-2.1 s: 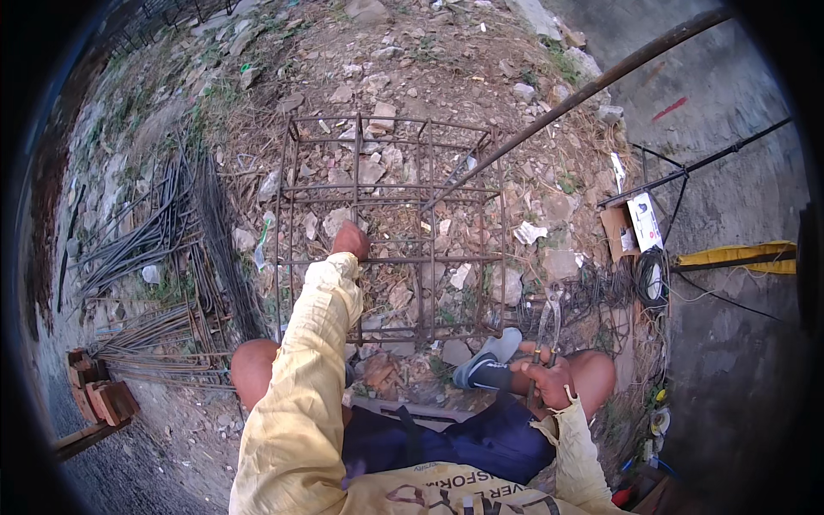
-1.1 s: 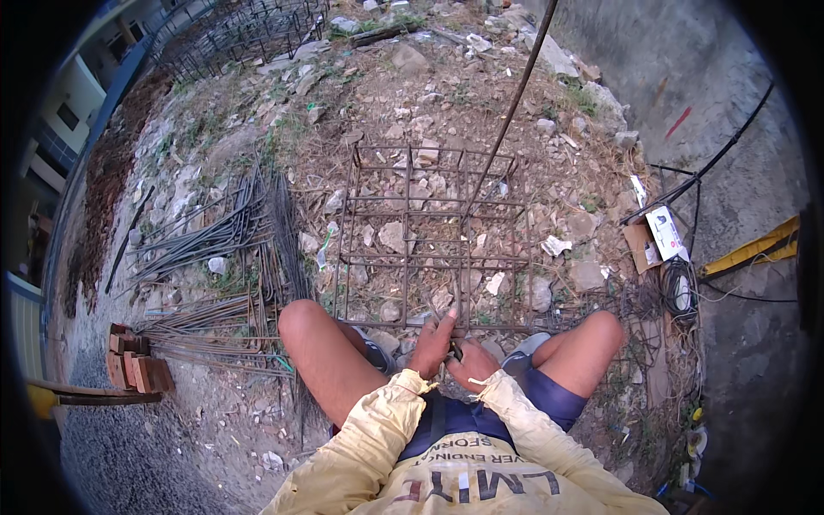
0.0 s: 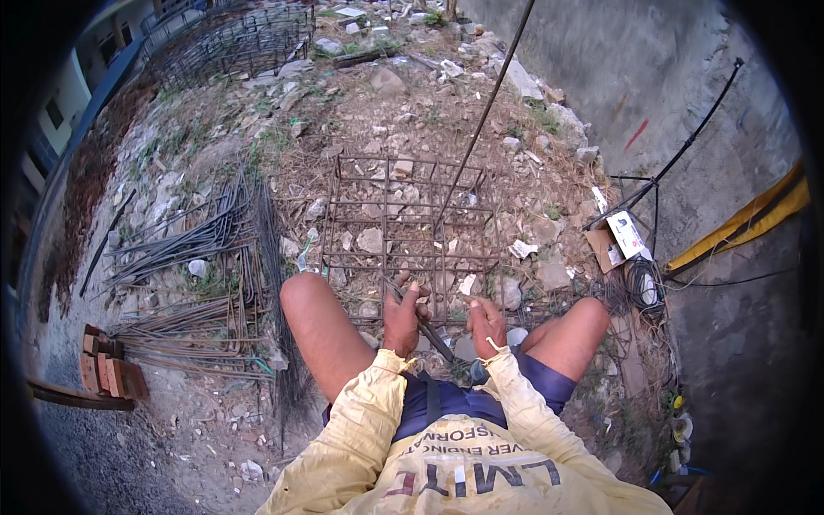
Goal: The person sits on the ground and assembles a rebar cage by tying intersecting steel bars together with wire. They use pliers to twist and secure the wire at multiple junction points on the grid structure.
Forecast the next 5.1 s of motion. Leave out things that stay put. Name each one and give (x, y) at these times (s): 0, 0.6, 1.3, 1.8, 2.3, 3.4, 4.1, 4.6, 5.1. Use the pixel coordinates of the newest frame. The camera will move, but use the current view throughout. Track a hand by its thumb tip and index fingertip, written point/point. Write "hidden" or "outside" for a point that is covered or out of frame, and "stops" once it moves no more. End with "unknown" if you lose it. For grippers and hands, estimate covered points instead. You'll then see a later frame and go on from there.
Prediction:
steel pincer pliers with dark handles: (417, 321) (408, 300) (394, 259) hidden hidden (493, 272) (682, 242) (700, 260) (666, 209)
long rusty rebar rod with bent end: hidden hidden hidden hidden (202, 335) (190, 104) (576, 252) (595, 253) (557, 180)
left hand: (416, 285)/(416, 279) (409, 268)/(411, 275) (294, 261)/(292, 252) (244, 337)/(236, 346) (252, 329)/(252, 330) (221, 127)/(261, 123) (537, 275)/(524, 276) (548, 267)/(537, 261) (441, 182)/(441, 174)
right hand: (475, 305)/(468, 300) (451, 320)/(444, 317) (399, 297)/(397, 284) (436, 320)/(441, 309) (450, 322)/(458, 310) (478, 294)/(482, 285) (679, 228)/(671, 215) (712, 244)/(701, 224) (686, 203)/(671, 183)

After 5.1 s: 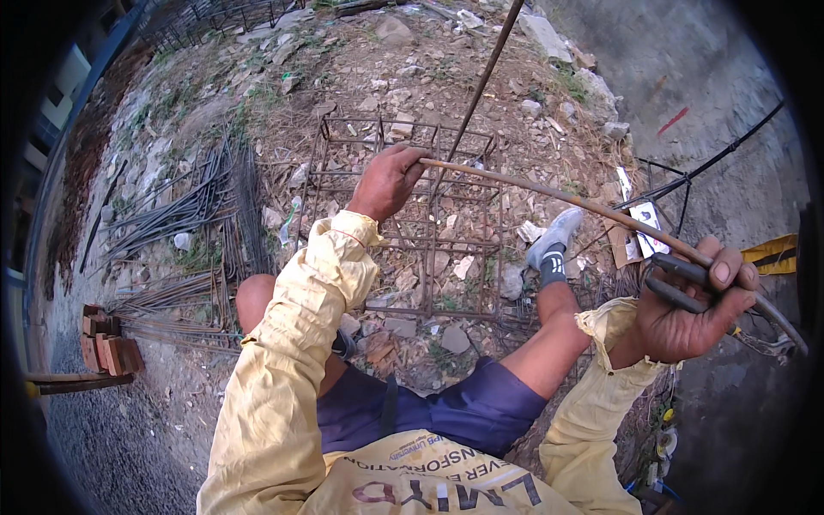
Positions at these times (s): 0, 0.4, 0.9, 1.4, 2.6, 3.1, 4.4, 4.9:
steel pincer pliers with dark handles: (724, 309) (679, 277) (644, 232) (598, 134) (551, 100) (539, 102) (511, 104) (565, 198)
long rusty rebar rod with bent end: (579, 202) (560, 199) (564, 204) (527, 166) (491, 150) (489, 148) (461, 116) (380, 120)
left hand: (425, 166)/(427, 155) (420, 163)/(421, 155) (433, 194)/(433, 187) (416, 230)/(414, 217) (429, 225)/(429, 220) (430, 226)/(429, 224) stops
right hand: (751, 309)/(746, 278) (701, 271)/(682, 247) (656, 214)/(633, 203) (567, 123)/(548, 125) (506, 100)/(489, 116) (492, 107)/(480, 126) (476, 118)/(462, 125) (545, 203)/(536, 217)

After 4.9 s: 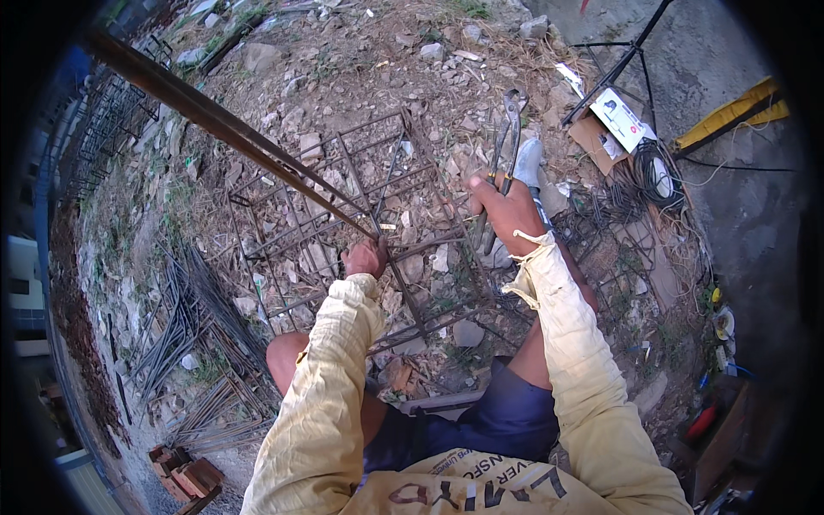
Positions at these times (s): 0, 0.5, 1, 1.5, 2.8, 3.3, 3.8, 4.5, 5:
steel pincer pliers with dark handles: (502, 161) (515, 181) (498, 205) (506, 213) (504, 238) (474, 232) hidden hidden hidden
long rusty rebar rod with bent end: (277, 167) (237, 221) (236, 226) (229, 242) (255, 258) (282, 290) (279, 289) (257, 281) (251, 286)
right hand: (478, 182)/(477, 202) (493, 201)/(507, 209) (482, 227)/(495, 231) (486, 237)/(505, 236) (482, 245)/(496, 242) (467, 241)/(473, 242) (465, 241)/(473, 238) stops

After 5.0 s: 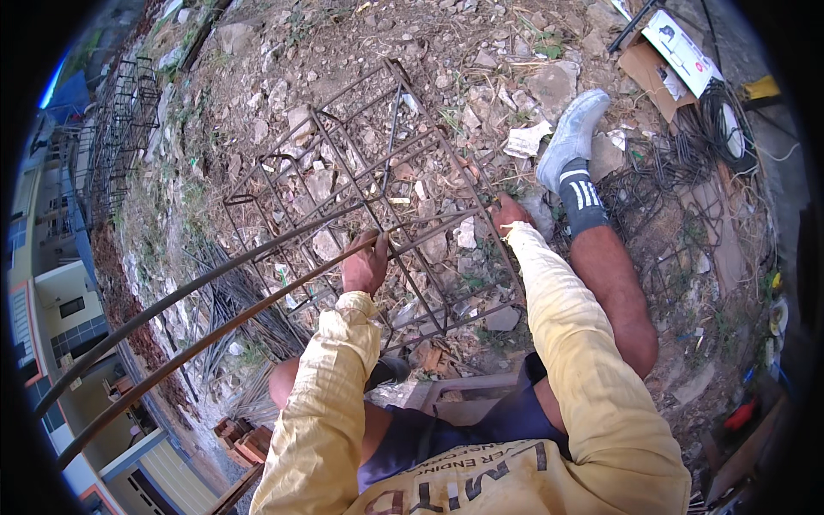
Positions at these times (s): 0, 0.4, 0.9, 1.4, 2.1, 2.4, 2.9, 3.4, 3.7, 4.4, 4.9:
steel pincer pliers with dark handles: hidden (489, 189) (487, 186) (475, 217) (495, 216) (506, 196) (485, 203) stops
long rusty rebar rod with bent end: (251, 312) (277, 296) (309, 294) (302, 310) (298, 320) (303, 313) (307, 325) (314, 340) (323, 350) (319, 341) (319, 339)
left hand: (382, 236)/(373, 236) (464, 262)/(466, 270) (490, 224)/(489, 221) (479, 246)/(478, 247) (457, 252)/(467, 262) (452, 251)/(467, 259) (452, 252)/(468, 260) (457, 252)/(468, 260) (458, 256)/(471, 264) (457, 253)/(466, 256) (456, 253)/(468, 255)
right hand: (493, 208)/(501, 195) (489, 210)/(500, 199) (492, 212)/(501, 202) (479, 240)/(489, 228) (489, 240)/(510, 232) (510, 214)/(533, 205) (516, 260)/(516, 257) (493, 276)/(493, 271) (492, 273)/(492, 269) (475, 263)/(478, 257) (470, 258)/(470, 253)

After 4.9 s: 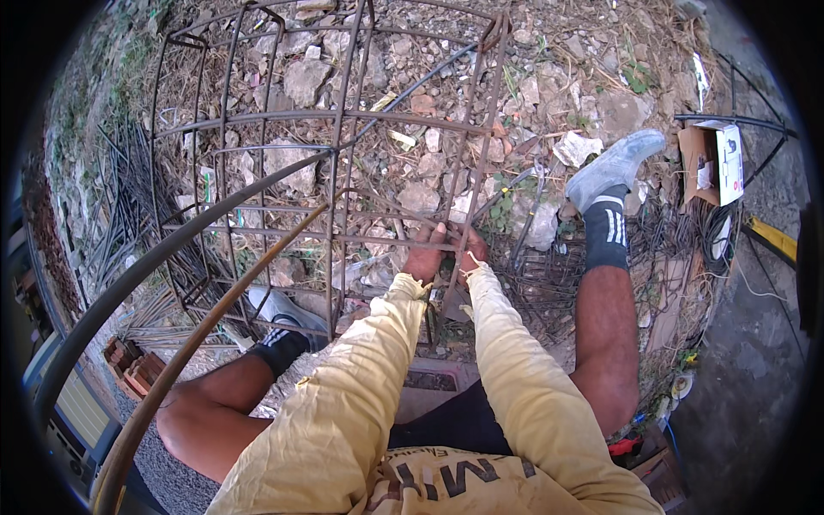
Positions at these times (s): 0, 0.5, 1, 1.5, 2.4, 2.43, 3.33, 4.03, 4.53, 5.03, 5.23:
long rusty rebar rod with bent end: (239, 286) (240, 290) (240, 284) (232, 282) (234, 279) (233, 281) (235, 276) (232, 275) (234, 272) (244, 270) (248, 271)
left hand: (442, 224)/(449, 230) (442, 225)/(449, 230) (443, 227)/(449, 233) (440, 228)/(443, 233) (439, 226)/(448, 240) stops
right hand: (449, 233)/(448, 226) (460, 217)/(456, 213) (446, 198)/(443, 185) (466, 230)/(473, 212) (467, 239)/(477, 218) (466, 239)/(476, 217) (447, 232)/(446, 232) (460, 234)/(448, 236) (456, 231)/(446, 235) (444, 229)/(454, 237) (443, 239)/(451, 240)

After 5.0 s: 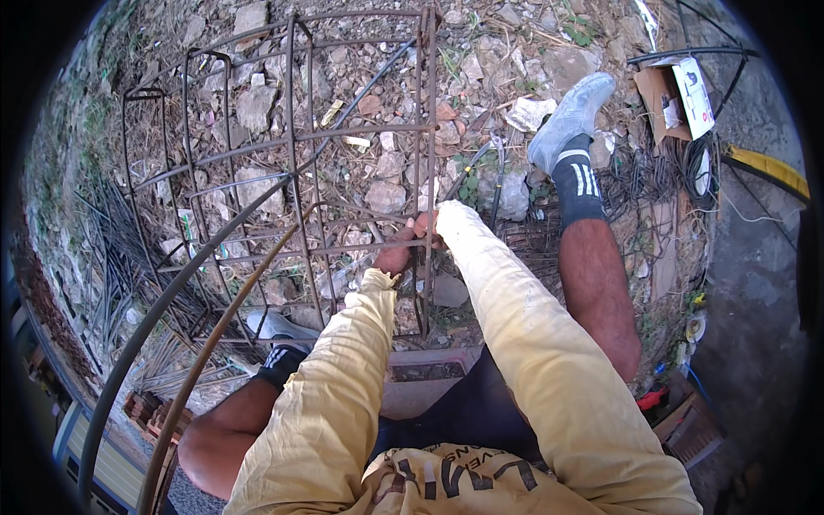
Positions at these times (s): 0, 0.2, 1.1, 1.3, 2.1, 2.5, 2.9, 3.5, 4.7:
steel pincer pliers with dark handles: (484, 169) (484, 169) (484, 169) (484, 169) (484, 169) (484, 169) (484, 169) (484, 169) (760, 389)
long rusty rebar rod with bent end: (234, 305) (238, 305) (225, 303) (230, 309) (255, 307) (244, 294) (226, 280) (213, 282) (197, 268)
left hand: (406, 223)/(423, 237) (405, 224)/(422, 235) (409, 219)/(424, 237) (405, 221)/(419, 237) (411, 220)/(427, 236) (409, 220)/(424, 232) (402, 221)/(415, 238) (398, 224)/(403, 228) (406, 212)/(415, 222)
right hand: (411, 222)/(424, 227) (412, 231)/(421, 231) (418, 236)/(416, 238) (419, 233)/(417, 242) (424, 241)/(424, 238) (421, 241)/(422, 236) (413, 231)/(404, 238) (461, 243)/(470, 238) (722, 366)/(729, 341)

